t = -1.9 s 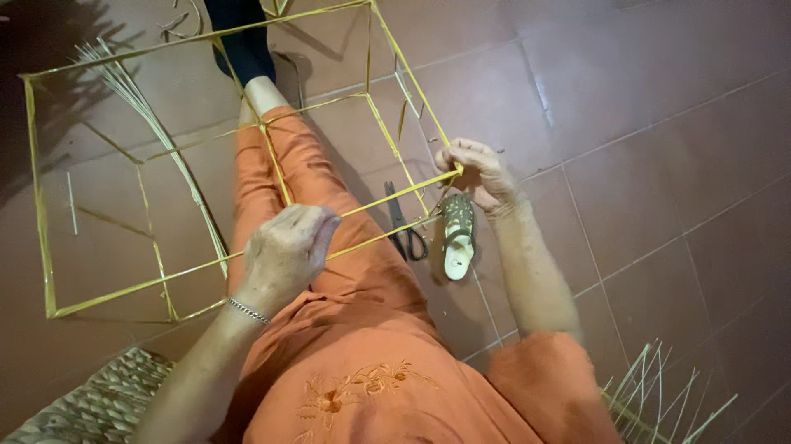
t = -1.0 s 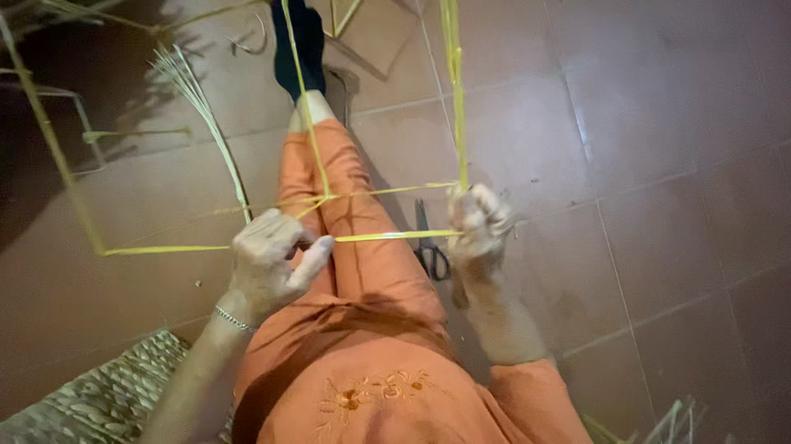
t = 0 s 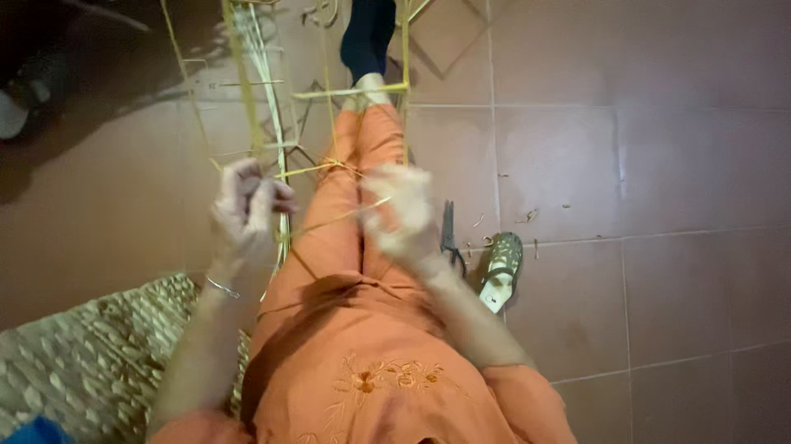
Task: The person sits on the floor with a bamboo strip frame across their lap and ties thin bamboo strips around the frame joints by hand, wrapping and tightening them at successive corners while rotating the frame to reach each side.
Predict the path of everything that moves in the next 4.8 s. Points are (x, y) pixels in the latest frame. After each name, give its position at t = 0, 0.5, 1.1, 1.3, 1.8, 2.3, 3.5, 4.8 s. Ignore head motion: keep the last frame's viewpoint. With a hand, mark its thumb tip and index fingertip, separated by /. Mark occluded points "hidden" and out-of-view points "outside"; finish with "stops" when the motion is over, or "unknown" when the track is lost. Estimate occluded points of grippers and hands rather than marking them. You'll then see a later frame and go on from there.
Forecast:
large wire box frame with yellow strips: (297, 86) (325, 119) (247, 115) (233, 113) (199, 101) (221, 106) (215, 128) (256, 109)
left hand: (267, 181)/(266, 166) (218, 149)/(220, 138) (318, 170)/(306, 155) (306, 170)/(299, 162) (287, 166)/(281, 161) (320, 194)/(309, 211) (322, 217)/(331, 230) (293, 173)/(299, 167)
right hand: (369, 208)/(369, 187) (399, 159)/(391, 153) (328, 170)/(321, 170) (322, 177)/(318, 164) (301, 145)/(277, 127) (321, 172)/(351, 148) (352, 111)/(353, 115) (436, 164)/(426, 191)

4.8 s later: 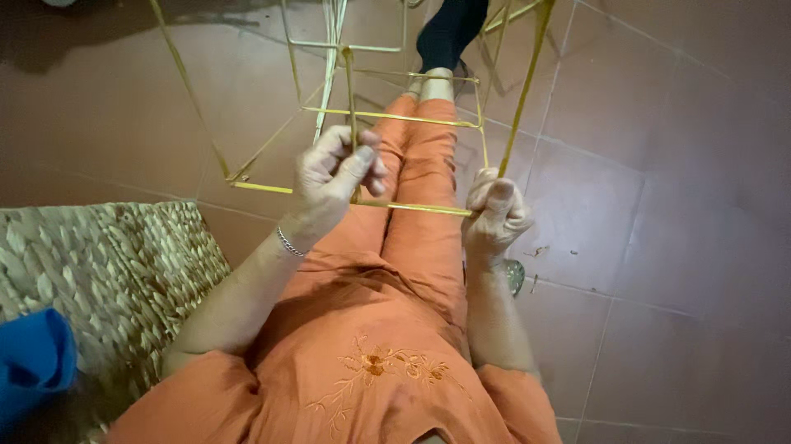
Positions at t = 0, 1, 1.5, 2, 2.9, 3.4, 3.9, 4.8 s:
large wire box frame with yellow strips: (352, 80) (331, 125) (357, 125) (452, 154) (471, 90) (466, 68) (474, 74) (475, 51)
left hand: (364, 152)/(370, 148) (278, 126)/(297, 157) (264, 149)/(267, 153) (255, 72)/(266, 90) (267, 62)/(272, 48) (459, 91)/(471, 71) (478, 110)/(478, 108) (436, 157)/(445, 131)
right hand: (506, 188)/(480, 208) (477, 192)/(473, 180) (444, 165)/(445, 165) (467, 229)/(468, 222) (514, 82)/(537, 92) (516, 38)/(512, 47) (509, 63)/(529, 29) (516, 77)/(533, 55)

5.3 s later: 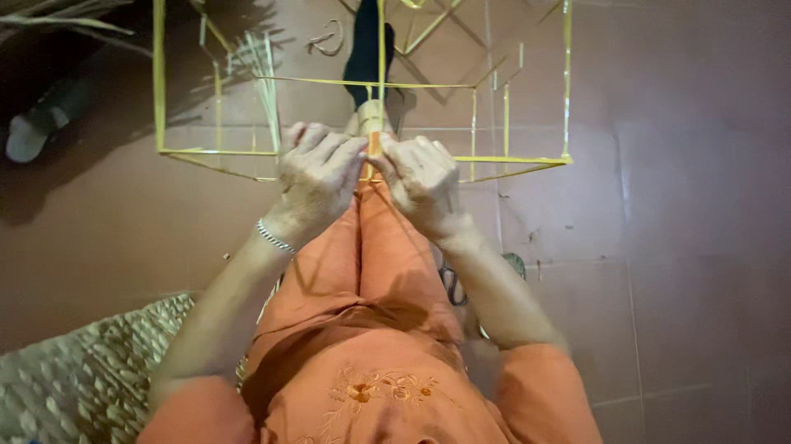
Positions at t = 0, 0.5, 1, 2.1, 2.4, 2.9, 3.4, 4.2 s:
large wire box frame with yellow strips: (367, 80) (360, 94) (348, 110) (342, 141) (328, 158) (334, 152) (311, 157) (272, 137)
left hand: (364, 149)/(367, 130) (376, 179)/(376, 171) (367, 183)/(364, 184) (343, 139)/(323, 94) (325, 71)/(316, 81) (320, 59)/(308, 80) (352, 235)/(319, 170) (284, 186)/(282, 161)
right hand: (369, 157)/(381, 140) (427, 181)/(441, 171) (501, 192)/(504, 177) (526, 208)/(527, 181) (508, 221)/(511, 194) (496, 223)/(504, 197) (514, 172)/(526, 152) (499, 165)/(495, 152)

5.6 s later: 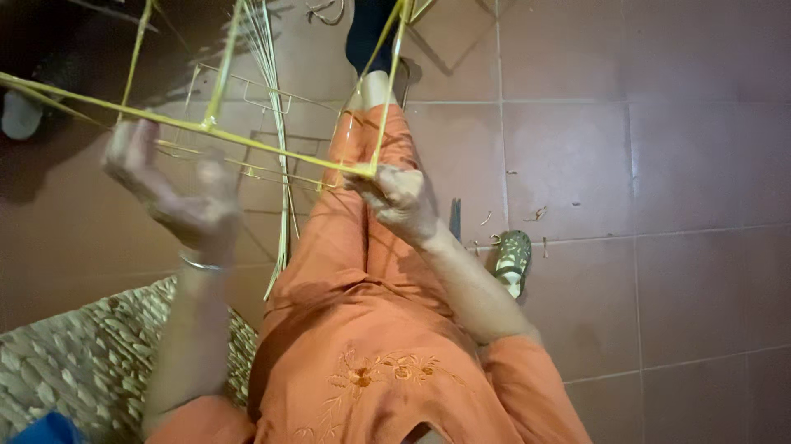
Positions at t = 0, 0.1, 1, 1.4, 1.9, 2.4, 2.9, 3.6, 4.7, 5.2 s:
large wire box frame with yellow strips: (210, 86) (202, 88) (156, 126) (158, 140) (166, 171) (200, 157) (185, 130) (111, 97) (68, 122) (90, 112)
left hand: (204, 158)/(150, 123) (242, 171)/(188, 154) (179, 136)/(179, 154) (131, 142)/(133, 163) (62, 182)/(72, 207) (38, 117)/(44, 143) (79, 113)/(87, 133) (141, 133)/(139, 154) (105, 115)/(114, 117) (124, 88)/(68, 46)
right hand: (355, 186)/(355, 170) (340, 179)/(343, 166) (288, 194)/(271, 181) (296, 100)/(291, 97) (259, 80)/(252, 87) (235, 122)/(234, 123) (238, 160)/(238, 153) (217, 182)/(217, 143) (410, 218)/(408, 210) (431, 205)/(426, 199)

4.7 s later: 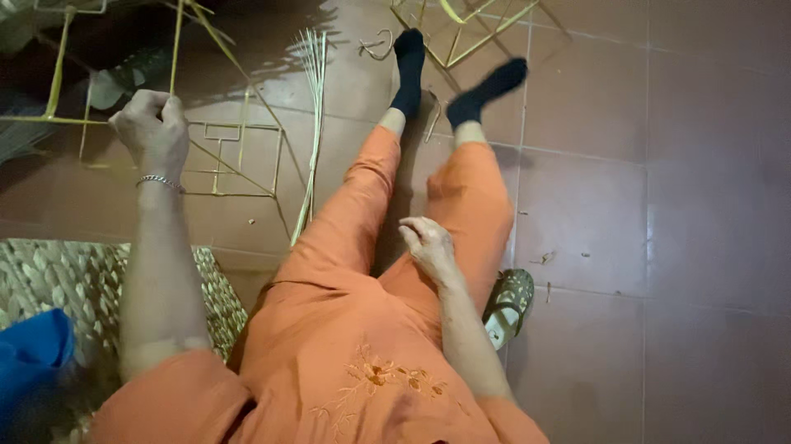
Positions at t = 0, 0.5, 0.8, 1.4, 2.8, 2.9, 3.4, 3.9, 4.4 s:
large wire box frame with yellow strips: (142, 105) (158, 101) (193, 148) stops
narrower wire box frame with yellow strips: (460, 20) (460, 20) (460, 20) (460, 20) (411, 138) (406, 149) (409, 162) (407, 172) (405, 174)
left hand: (170, 90)/(176, 93) (190, 75)/(159, 37) (256, 102)/(258, 86) (378, 177)/(385, 172) (382, 163)/(379, 158) (380, 169)/(378, 166) (404, 178)/(410, 168) (432, 204)/(429, 205) (432, 205)/(428, 207)
right hand: (402, 228)/(403, 222) (425, 221)/(423, 217) (415, 223)/(407, 222) (456, 32)/(466, 41) (486, 170)/(477, 182) (490, 172)/(471, 181) (470, 181)/(472, 182) (467, 193)/(468, 197) (451, 203)/(459, 196)

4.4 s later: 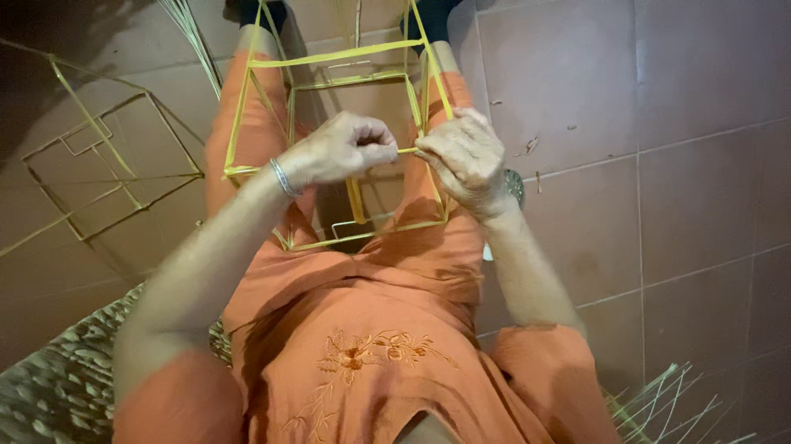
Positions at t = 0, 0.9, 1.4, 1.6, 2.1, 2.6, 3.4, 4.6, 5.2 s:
narrower wire box frame with yellow strips: (344, 123) (343, 124) (330, 131) (330, 125) (331, 127) (348, 123) (363, 118) stops
left hand: (392, 156)/(388, 158) (396, 160)/(398, 162) (435, 152)/(435, 148) (456, 167)/(439, 150) (451, 164)/(441, 156) (327, 151)/(324, 146) (350, 179)/(359, 174) (363, 190)/(357, 177) (326, 195)/(325, 174)
right hand: (415, 151)/(422, 143) (458, 162)/(445, 164) (449, 160)/(439, 163) (446, 169)/(442, 173) (434, 221)/(444, 218) (451, 209)/(464, 192) (364, 212)/(362, 201) (363, 210)/(371, 187) (365, 202)/(362, 186)

